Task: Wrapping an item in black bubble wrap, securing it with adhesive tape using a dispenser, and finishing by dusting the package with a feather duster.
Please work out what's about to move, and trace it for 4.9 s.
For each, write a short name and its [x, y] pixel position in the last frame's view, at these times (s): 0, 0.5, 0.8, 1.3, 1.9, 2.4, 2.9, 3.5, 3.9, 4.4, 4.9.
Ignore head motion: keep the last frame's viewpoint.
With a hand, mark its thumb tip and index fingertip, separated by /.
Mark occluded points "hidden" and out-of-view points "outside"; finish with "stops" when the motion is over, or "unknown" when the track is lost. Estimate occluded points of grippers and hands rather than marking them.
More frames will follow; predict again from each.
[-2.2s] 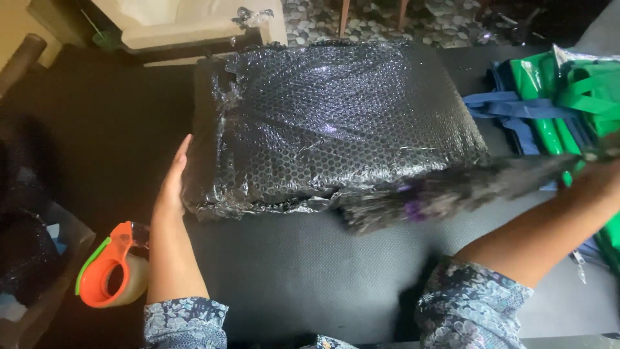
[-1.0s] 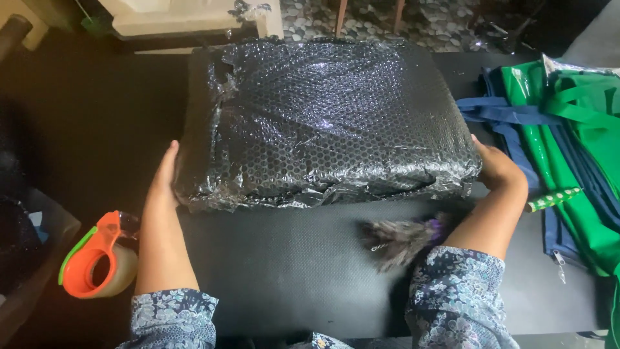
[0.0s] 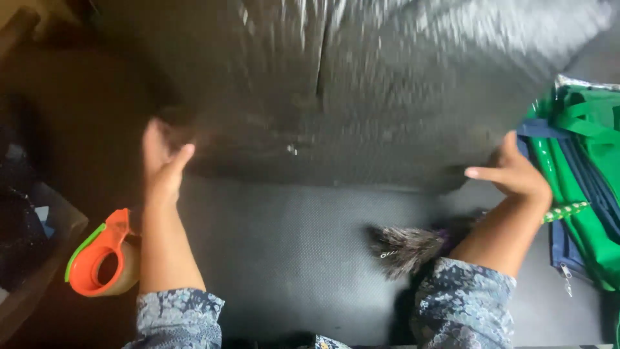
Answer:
black bubble-wrapped package: [334, 82] [328, 122] [321, 135] [323, 128] [321, 135] [328, 138] stops
feather duster with green handle: [450, 238] [450, 238] [450, 238] [479, 227] [325, 141] [318, 105] [331, 83] [336, 84] [369, 149] [388, 158] [460, 94]
left hand: [187, 149]/[156, 126] [168, 148]/[178, 156] [157, 148]/[175, 166] [180, 139]/[186, 148] [178, 134]/[193, 142] [170, 137]/[202, 140] [170, 132]/[203, 138] [172, 135]/[203, 140] [166, 142]/[194, 143] stops
right hand: [470, 174]/[494, 140] [452, 149]/[452, 148] [555, 165]/[573, 170] [558, 158]/[583, 144] [444, 120]/[431, 115] [407, 131]/[400, 124] [395, 128]/[392, 119] [402, 122]/[399, 112] [484, 137]/[474, 134] [507, 151]/[494, 145] [531, 131]/[523, 125]

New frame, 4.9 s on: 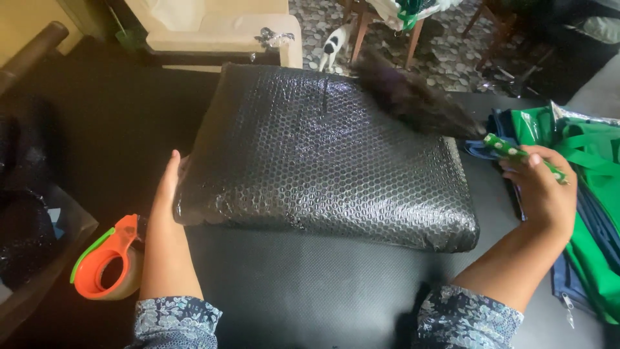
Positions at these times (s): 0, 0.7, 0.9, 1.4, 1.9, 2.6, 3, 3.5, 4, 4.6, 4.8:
feather duster with green handle: [450, 118] [461, 114] [444, 130] [505, 139] [470, 176] [489, 170] [459, 80] [351, 96] [316, 92] [377, 96] [330, 97]
left hand: [174, 152]/[198, 157] [176, 151]/[201, 156] [175, 150]/[201, 155] [178, 152]/[204, 158] [181, 150]/[207, 158] [181, 148]/[208, 161] [189, 153]/[186, 174] [179, 134]/[191, 151] [163, 147]/[188, 147] [162, 150]/[183, 152] [159, 152]/[180, 153]
right hand: [530, 158]/[523, 152] [545, 155]/[531, 151] [555, 175]/[543, 169] [569, 199]/[563, 197] [571, 206]/[564, 206] [577, 211]/[570, 216] [494, 153]/[505, 145] [393, 122]/[389, 120] [362, 131]/[356, 128] [399, 127]/[395, 121] [380, 130]/[377, 126]

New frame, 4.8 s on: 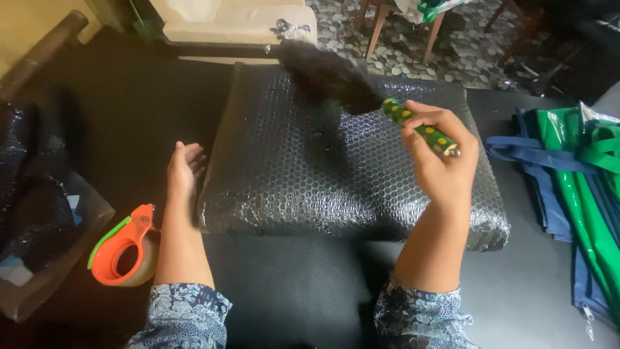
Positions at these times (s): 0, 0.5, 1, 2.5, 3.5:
feather duster with green handle: [358, 92] [392, 90] [285, 146] [285, 122] [490, 156]
left hand: [179, 142]/[199, 144] [164, 143]/[186, 140] [135, 148]/[161, 142] [143, 150]/[168, 144] [192, 144]/[214, 149]
right hand: [409, 128]/[406, 124] [423, 132]/[415, 133] [346, 186]/[340, 188] [332, 166]/[326, 163] [516, 161]/[521, 158]

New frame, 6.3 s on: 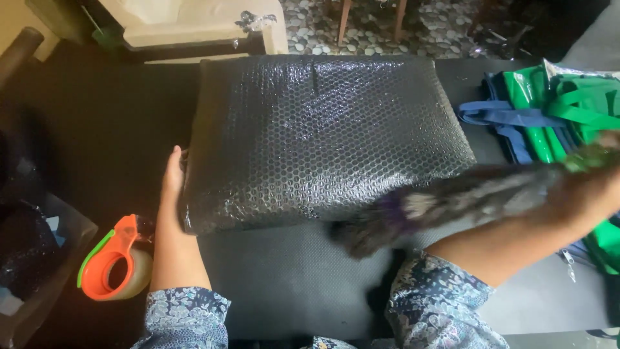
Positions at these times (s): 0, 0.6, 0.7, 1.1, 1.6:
black bubble-wrapped package: [325, 141] [336, 145] [344, 144] [346, 147] [335, 147]
feather duster with green handle: [475, 194] [508, 202] [506, 201] [422, 190] [524, 140]
right hand: [603, 135]/[586, 134] outside/[619, 157] outside/[618, 157] [528, 113]/[508, 115] [601, 216]/[574, 206]

